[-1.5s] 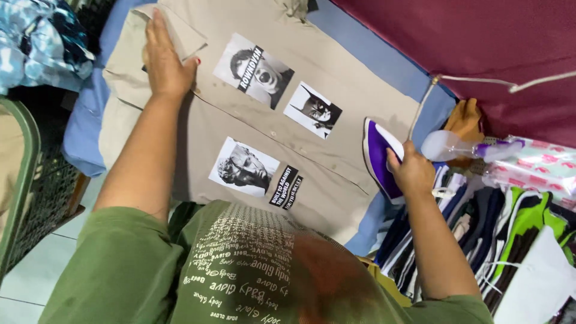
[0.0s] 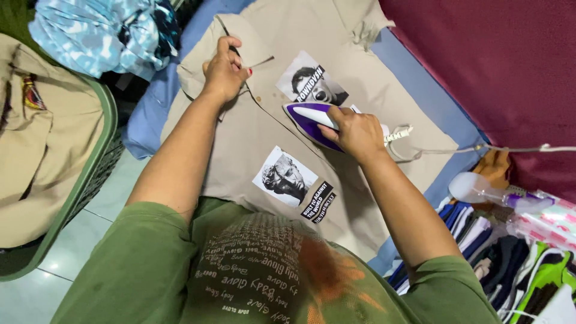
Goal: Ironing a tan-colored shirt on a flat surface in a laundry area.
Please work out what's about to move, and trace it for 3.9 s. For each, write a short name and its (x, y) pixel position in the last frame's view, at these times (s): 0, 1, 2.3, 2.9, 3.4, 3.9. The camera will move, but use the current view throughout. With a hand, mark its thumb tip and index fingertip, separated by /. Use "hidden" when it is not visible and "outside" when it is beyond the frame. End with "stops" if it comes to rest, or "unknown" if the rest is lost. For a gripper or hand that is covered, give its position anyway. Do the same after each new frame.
purple and white iron: (326, 124) (285, 121) (357, 150) (388, 169) (398, 195) (385, 170)
left hand: (249, 73)/(236, 43) (244, 74)/(235, 47) (285, 113)/(272, 77) stops
right hand: (320, 124)/(332, 113) (276, 143)/(283, 122) (348, 164)/(357, 149) (376, 181)/(384, 166) (388, 201)/(402, 193) (381, 162)/(397, 162)

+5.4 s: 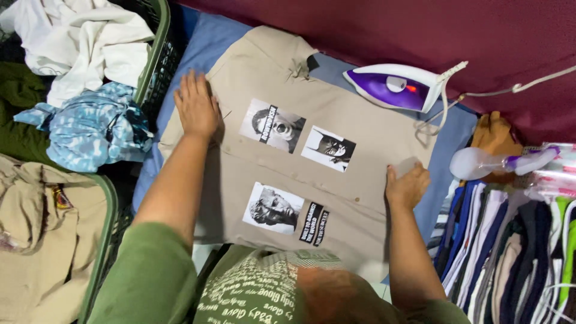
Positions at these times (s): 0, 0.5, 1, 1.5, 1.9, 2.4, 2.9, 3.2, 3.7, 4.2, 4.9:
purple and white iron: (393, 87) (393, 87) (393, 87) (393, 87) (393, 87) (393, 87) (335, 83) (294, 98) (247, 56) (282, 97) (302, 104)
tan shirt with black-and-white photo prints: (284, 162) (295, 154) (295, 183) (289, 181) (289, 178) (284, 179) (287, 173) (286, 169) stops
left hand: (215, 97)/(203, 76) (217, 87)/(200, 79) (238, 133)/(235, 122) (271, 161)/(273, 124) (269, 71)/(260, 48) (270, 65)/(261, 40) (225, 93)/(213, 88) (212, 116)/(199, 114) (207, 117)/(198, 121) (201, 113)/(197, 118) (194, 113)/(195, 118)
right hand: (388, 166)/(417, 159) (402, 168)/(416, 171) (388, 170)/(398, 163) (304, 100)/(310, 98) (308, 97)/(315, 95) (380, 85)/(390, 61) (332, 80)/(348, 68) (288, 89)/(307, 83) (242, 40)/(255, 28) (276, 100)/(293, 87) (299, 109)/(312, 94)

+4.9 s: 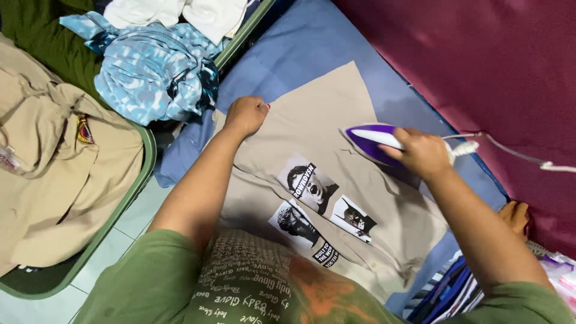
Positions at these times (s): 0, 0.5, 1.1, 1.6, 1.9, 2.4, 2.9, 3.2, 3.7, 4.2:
purple and white iron: (385, 146) (291, 89) (364, 126) (335, 103) (309, 114) (322, 121) (344, 94) (334, 123) (328, 97) (385, 139)
left hand: (267, 108)/(264, 112) (265, 104)/(264, 107) (265, 107)/(263, 112) (262, 106)/(260, 110) (269, 112)/(258, 117) (248, 132)/(238, 135) (249, 131)/(239, 133) (249, 132)/(240, 133) (247, 133)/(240, 131) (278, 119)/(272, 105)
right hand: (380, 150)/(398, 140) (282, 77)/(302, 72) (361, 121)/(383, 116) (332, 96)/(351, 86) (307, 108)/(327, 100) (326, 125)/(345, 110) (343, 78)/(368, 75) (335, 114)/(357, 105) (335, 79)/(356, 72) (383, 115)/(406, 116)

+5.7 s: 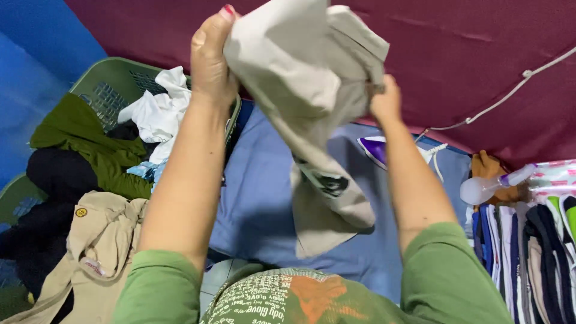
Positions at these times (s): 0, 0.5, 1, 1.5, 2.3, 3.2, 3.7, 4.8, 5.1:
tan shirt with black-and-white photo prints: (311, 108) (329, 124) (345, 148) (332, 141) (337, 128) (344, 149) (346, 168) (348, 189) (347, 187)
left hand: (227, 14)/(238, 27) (218, 71)/(206, 69) (241, 53)/(231, 50) (312, 128)/(316, 111) (285, 90)/(294, 69) (322, 162)/(303, 157) (274, 188)/(279, 186) (269, 229)/(272, 220) (281, 187)/(272, 182)
right hand: (367, 84)/(368, 82) (440, 122)/(433, 116) (432, 115)/(435, 111) (415, 129)/(407, 107) (402, 112)/(421, 96) (389, 179)/(394, 187) (407, 220)/(409, 221) (399, 272)/(392, 264) (411, 216)/(403, 218)

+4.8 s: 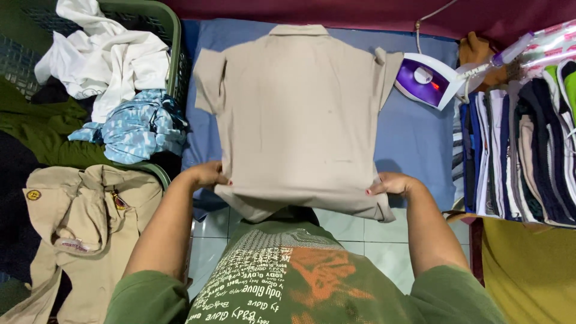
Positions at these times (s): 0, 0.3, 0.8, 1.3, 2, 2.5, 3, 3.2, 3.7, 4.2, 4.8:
purple and white iron: (427, 81) (427, 81) (427, 81) (436, 67) (463, 43) (463, 43) (463, 43) (463, 43) (463, 43) (419, 53) (332, 90)
left hand: (231, 185)/(234, 174) (232, 138)/(223, 136) (253, 128)/(244, 107) (347, 169)/(356, 139) (381, 186)/(386, 182) (382, 191)/(394, 189) (322, 134)/(323, 103) (288, 104)/(276, 74) (311, 112)/(309, 85) (291, 106)/(284, 76) (270, 97)/(252, 69)
right hand: (366, 189)/(361, 183) (372, 131)/(366, 134) (416, 103)/(418, 103) (440, 67)/(450, 51) (403, 114)/(408, 108) (422, 107)/(434, 103) (338, 129)/(339, 102) (353, 99)/(361, 71) (420, 60)/(439, 33) (414, 43)/(436, 35) (334, 82)/(353, 82)

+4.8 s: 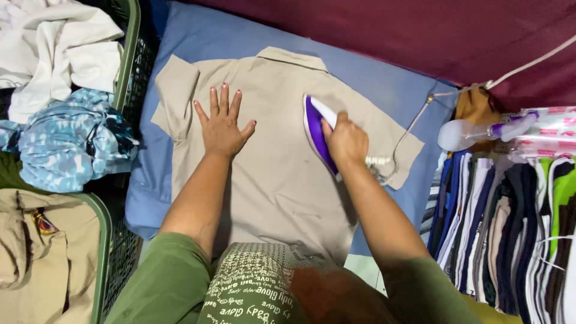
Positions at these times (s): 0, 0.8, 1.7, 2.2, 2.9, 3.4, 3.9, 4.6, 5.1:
purple and white iron: (326, 137) (336, 162) (339, 132) (255, 77) (206, 56) (244, 110) (195, 82) (171, 161) (268, 176)
tan shirt with black-and-white photo prints: (275, 153) (275, 153) (275, 153) (271, 134) (267, 129) (275, 137) (272, 134) (275, 131) (261, 148)
left hand: (254, 125)/(238, 93) (254, 123)/(239, 89) (219, 83)/(197, 47) (181, 55)/(173, 55) (195, 110)/(177, 103) (199, 157)/(192, 157) (200, 175)/(199, 174) (193, 167)/(188, 171) (181, 129)/(170, 138)
right hand: (323, 121)/(341, 123) (338, 147)/(356, 151) (337, 132)/(356, 124) (257, 85)/(273, 71) (206, 59)/(223, 49) (256, 111)/(271, 99) (202, 69)/(213, 55) (191, 151)/(200, 135) (289, 167)/(298, 150)

